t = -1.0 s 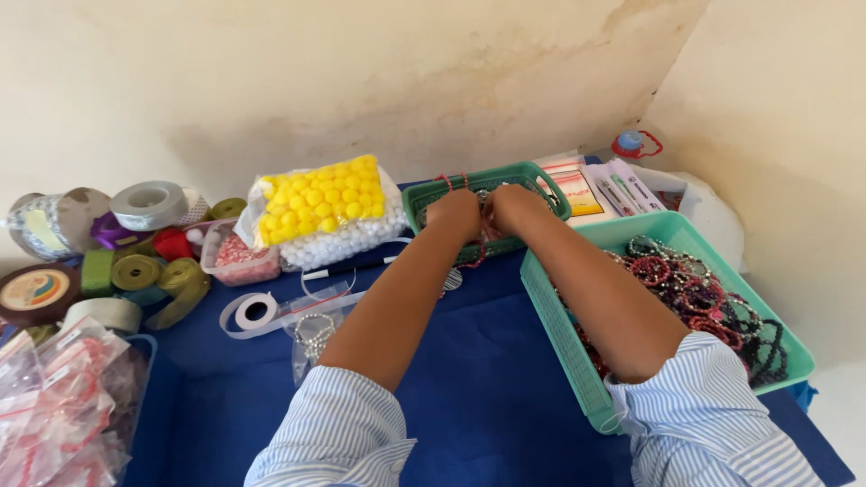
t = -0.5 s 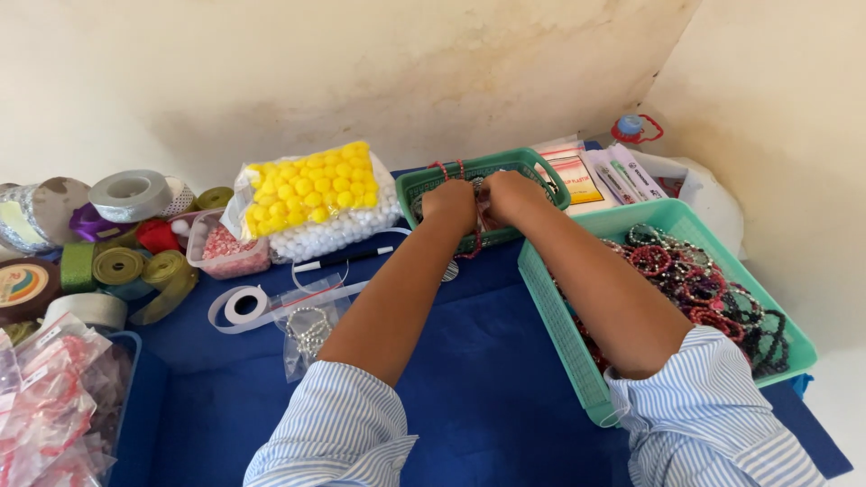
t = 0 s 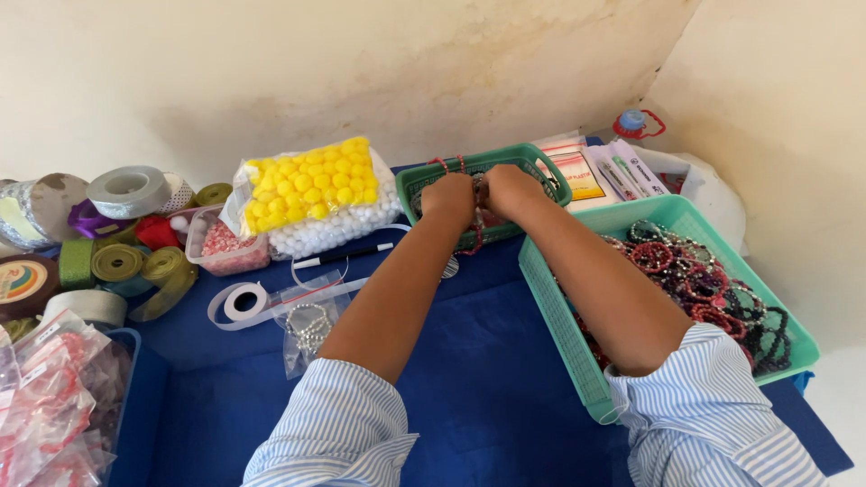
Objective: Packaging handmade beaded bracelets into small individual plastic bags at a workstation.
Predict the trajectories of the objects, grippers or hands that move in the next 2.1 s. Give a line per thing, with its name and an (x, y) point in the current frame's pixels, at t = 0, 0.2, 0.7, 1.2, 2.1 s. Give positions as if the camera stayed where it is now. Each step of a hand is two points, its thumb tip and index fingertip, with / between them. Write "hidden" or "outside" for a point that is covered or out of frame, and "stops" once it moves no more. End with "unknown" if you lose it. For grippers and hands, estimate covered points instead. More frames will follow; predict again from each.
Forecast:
small clear plastic bag with beaded bracelet: (482, 198) (481, 198) (481, 200) (475, 203) (427, 251)
left hand: (466, 204)/(465, 197) (466, 205)/(468, 194) (463, 204)/(467, 201) (458, 207)/(462, 199) (410, 247)/(404, 240)
right hand: (488, 202)/(482, 199) (480, 197)/(482, 196) (482, 206)/(481, 199) (483, 214)/(482, 207) (434, 253)/(433, 246)

